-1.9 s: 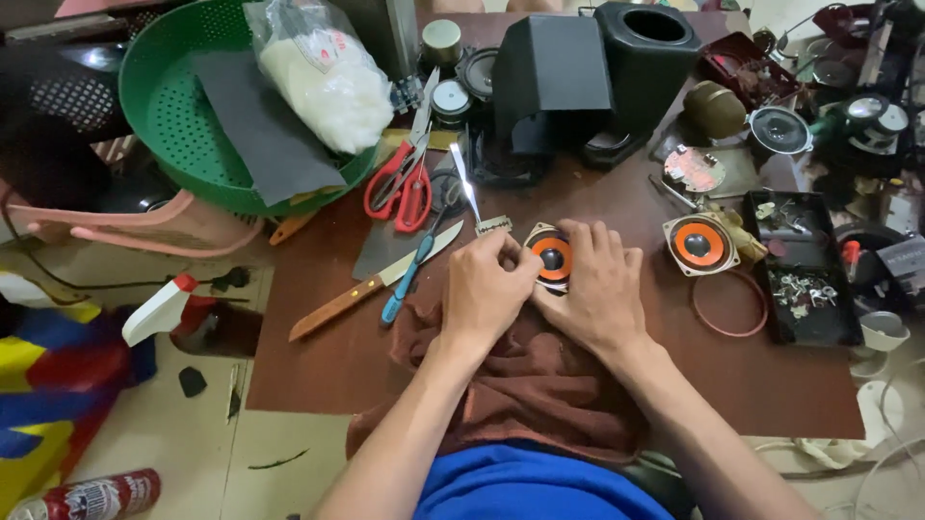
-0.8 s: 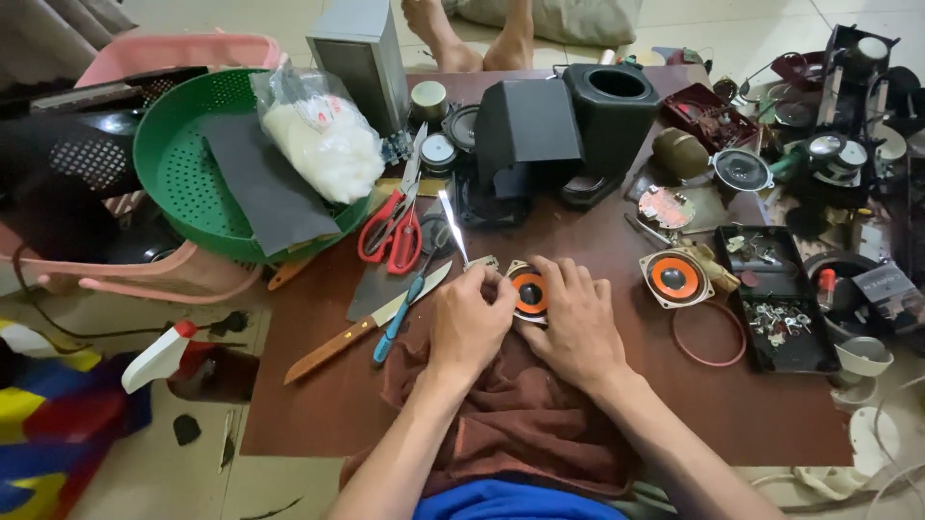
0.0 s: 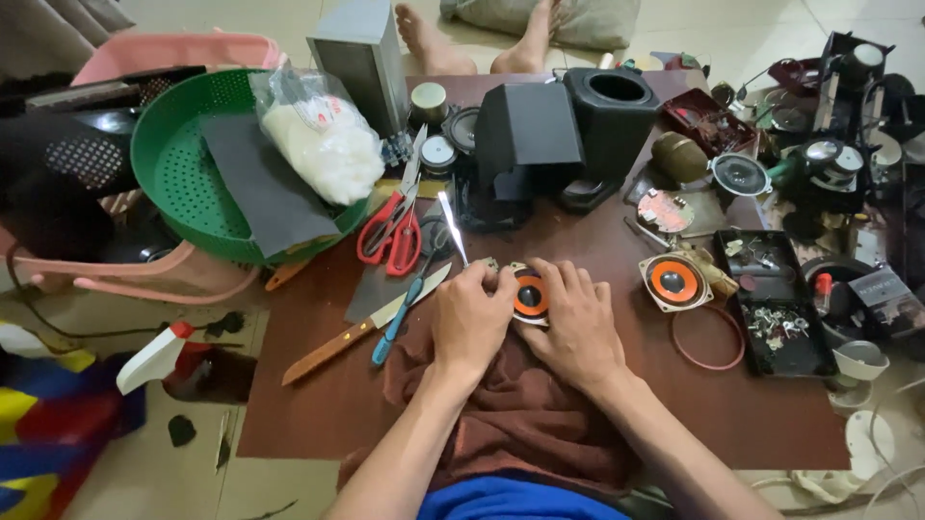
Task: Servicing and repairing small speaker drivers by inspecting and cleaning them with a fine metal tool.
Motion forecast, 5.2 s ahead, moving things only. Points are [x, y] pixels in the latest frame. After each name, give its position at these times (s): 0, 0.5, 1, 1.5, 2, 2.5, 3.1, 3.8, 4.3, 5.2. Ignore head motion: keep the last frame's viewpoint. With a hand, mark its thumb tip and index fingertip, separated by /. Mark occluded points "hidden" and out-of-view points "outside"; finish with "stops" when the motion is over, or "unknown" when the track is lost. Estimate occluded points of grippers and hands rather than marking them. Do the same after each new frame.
small speaker driver with orange cone: [530, 296] [529, 294] [527, 294] [527, 293] [526, 293] [550, 273] [536, 277] [529, 289] stops
left hand: [509, 272]/[500, 294] [509, 274]/[497, 294] [505, 278]/[498, 300] [507, 272]/[496, 300] [501, 278]/[498, 292] [483, 264]/[486, 268] [504, 274]/[497, 279] [506, 282]/[497, 288] [506, 273]/[496, 281] [507, 274]/[493, 290]
right hand: [526, 327]/[530, 260] [524, 327]/[527, 258] [518, 323]/[523, 256] [519, 325]/[522, 256] [523, 325]/[522, 254] [514, 294]/[540, 251] [510, 305]/[558, 243] [506, 309]/[538, 256] stops

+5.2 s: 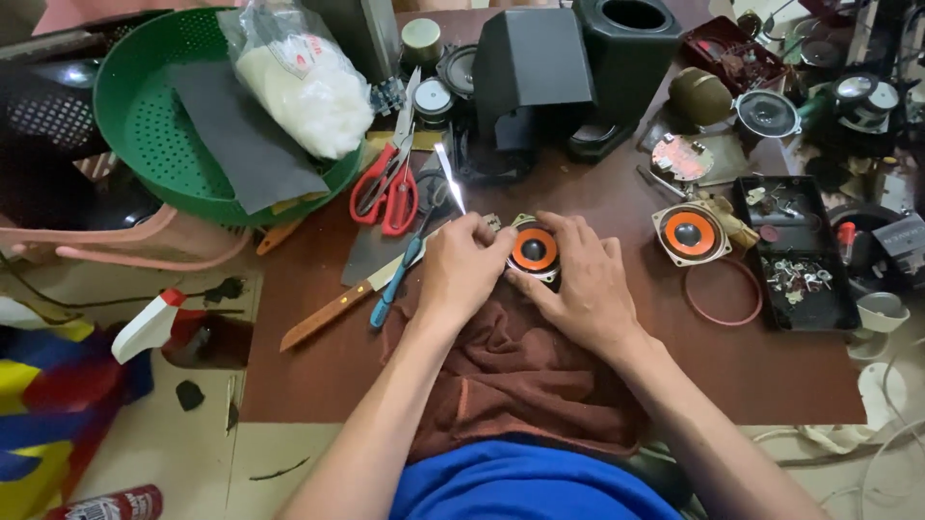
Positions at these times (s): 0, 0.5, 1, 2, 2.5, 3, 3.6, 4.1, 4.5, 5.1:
small speaker driver with orange cone: [533, 250] [531, 250] [542, 238] [549, 236] [575, 229] [572, 230] [570, 237] [572, 239] [559, 234] [557, 242]
left hand: [511, 235]/[497, 252] [510, 218]/[494, 246] [488, 230]/[486, 231] [494, 233]/[490, 230] [494, 240]/[492, 239] [493, 239]/[492, 237] [493, 242]/[490, 238] [494, 241]/[490, 239] [488, 241]/[489, 232] [485, 243]/[488, 234]
right hand: [512, 275]/[539, 211] [510, 276]/[537, 213] [510, 261]/[559, 200] [530, 244]/[534, 224] [608, 217]/[592, 228] [605, 216]/[590, 233] [596, 213]/[579, 230] [609, 211]/[589, 233] [583, 201]/[575, 214] [542, 262]/[556, 209]

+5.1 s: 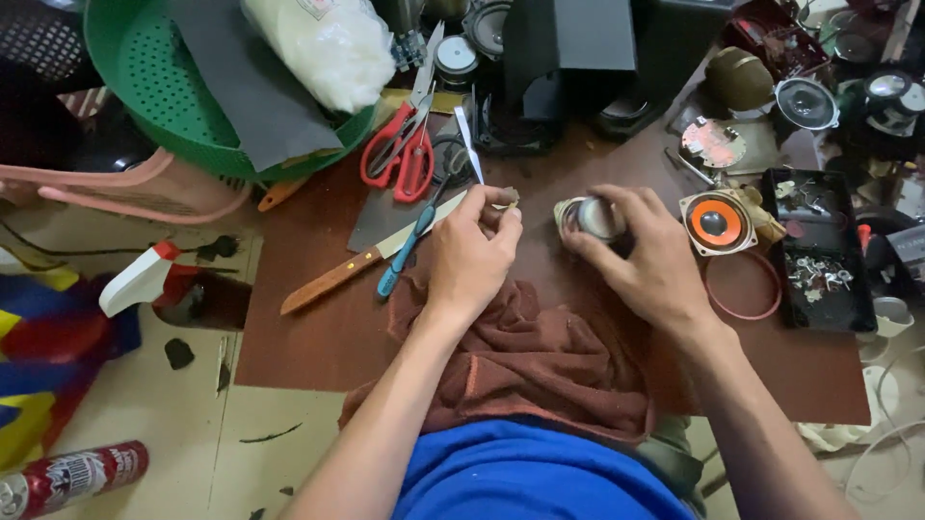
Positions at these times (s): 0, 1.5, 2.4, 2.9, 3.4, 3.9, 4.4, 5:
small speaker driver with orange cone: [590, 221] [587, 227] [603, 215] [570, 224] [569, 228] [570, 227] [575, 218] [605, 228]
left hand: [513, 217]/[516, 207] [525, 218]/[524, 208] [528, 222]/[523, 211] [526, 222]/[522, 211] [528, 223]/[522, 215] [515, 221]/[528, 206] [514, 226]/[524, 205] [473, 153]/[469, 141]
right hand: [572, 241]/[592, 186] [580, 250]/[595, 184] [597, 244]/[631, 169] [595, 254]/[579, 198] [549, 263]/[574, 202] [545, 263]/[573, 206] [562, 245]/[580, 209] [641, 202]/[622, 231]

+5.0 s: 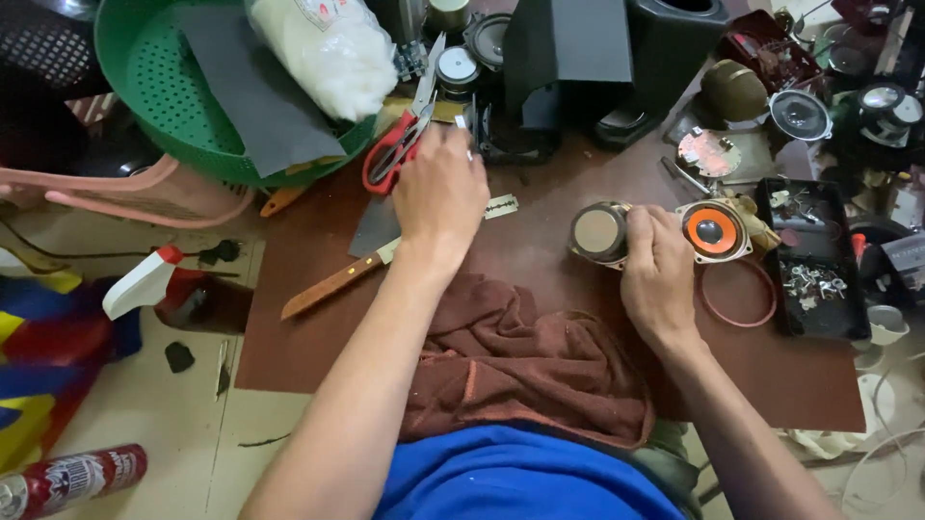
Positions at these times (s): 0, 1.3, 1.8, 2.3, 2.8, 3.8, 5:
small speaker driver with orange cone: [601, 234] [575, 237] [577, 232] [580, 236] [579, 227] [580, 225] [588, 224]
metal tweezers: [467, 142] [474, 154] [508, 247] [534, 260] [532, 270] [538, 266] [525, 259]
left hand: [473, 159]/[468, 147] [497, 211]/[489, 196] [542, 241]/[535, 236] [555, 244]/[546, 245] [555, 252]/[553, 247] [552, 248]/[551, 251] [552, 242]/[548, 240]
right hand: [637, 209]/[618, 236] [573, 264]/[580, 180] [574, 262]/[583, 193] [563, 263]/[584, 206] [569, 253]/[584, 193] [567, 250]/[582, 193] [572, 243]/[584, 186]

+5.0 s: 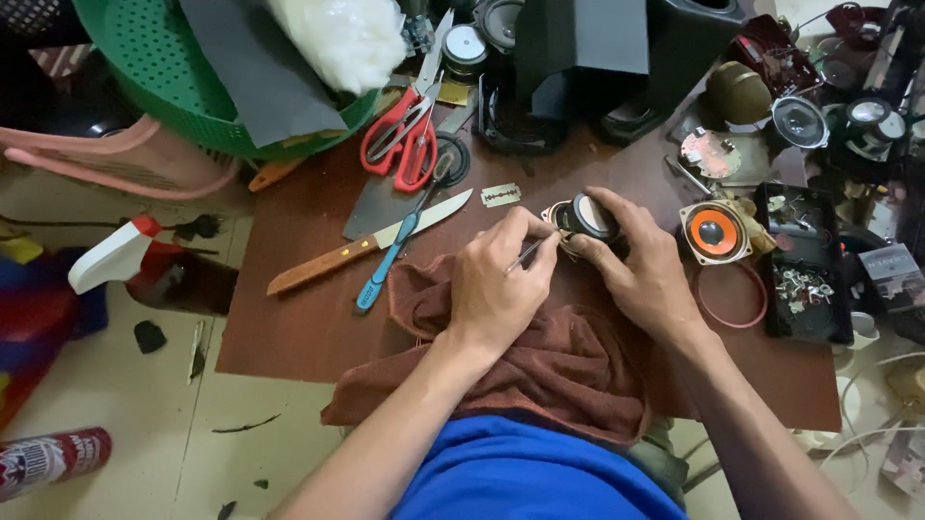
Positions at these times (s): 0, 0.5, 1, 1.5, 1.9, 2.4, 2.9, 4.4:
small speaker driver with orange cone: [585, 222] [582, 224] [580, 222] [582, 226] [586, 223] [602, 216] [596, 228] [605, 208]
metal tweezers: [526, 254] [547, 253] [531, 257] [501, 255] [502, 255] [523, 249] [530, 266] [529, 252]
left hand: [552, 239]/[548, 237] [554, 244]/[554, 242] [550, 236]/[547, 237] [530, 246]/[526, 247] [531, 242]/[527, 244] [556, 237]/[547, 236] [573, 247]/[566, 245] [558, 234]/[547, 236]
right hand: [569, 241]/[584, 184] [566, 247]/[581, 191] [567, 247]/[583, 189] [562, 248]/[579, 188] [568, 244]/[584, 188] [583, 226]/[596, 184] [554, 254]/[589, 196] [588, 234]/[626, 195]

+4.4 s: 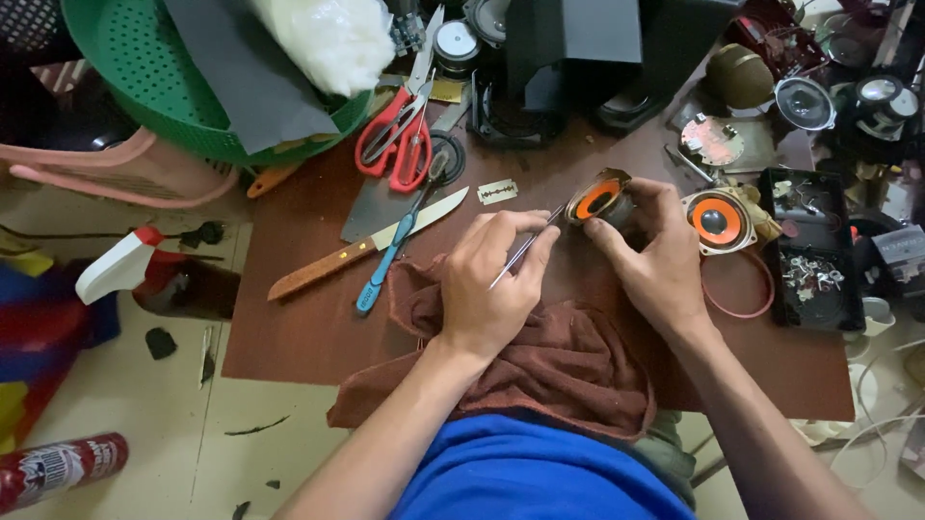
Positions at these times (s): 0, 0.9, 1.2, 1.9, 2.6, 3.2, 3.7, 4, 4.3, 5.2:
small speaker driver with orange cone: [600, 199] [583, 165] stops
small speaker driver with orange cone: [715, 221] [715, 221] [702, 214] [591, 227] [567, 207] [565, 205] [563, 208] [563, 209] [564, 209] [679, 192]
metal tweezers: [526, 247] [515, 245] [519, 247] [527, 261] [510, 246] [506, 247] [507, 248] [503, 241] [514, 249] [508, 238]
left hand: [555, 227]/[544, 230] [538, 234]/[530, 224] [542, 237]/[534, 228] [569, 241]/[559, 243] [539, 224]/[533, 227] [540, 221]/[533, 226] [544, 223]/[535, 229] [534, 215]/[531, 216] [546, 219]/[540, 224] [534, 225]/[525, 220]
right hand: [589, 226]/[627, 185] [648, 223]/[707, 181] [721, 212]/[724, 204] [616, 232]/[607, 226] [584, 196]/[576, 199] [582, 193]/[571, 197] [579, 198]/[570, 199] [579, 199]/[570, 200] [579, 200]/[569, 201] [632, 213]/[648, 196]

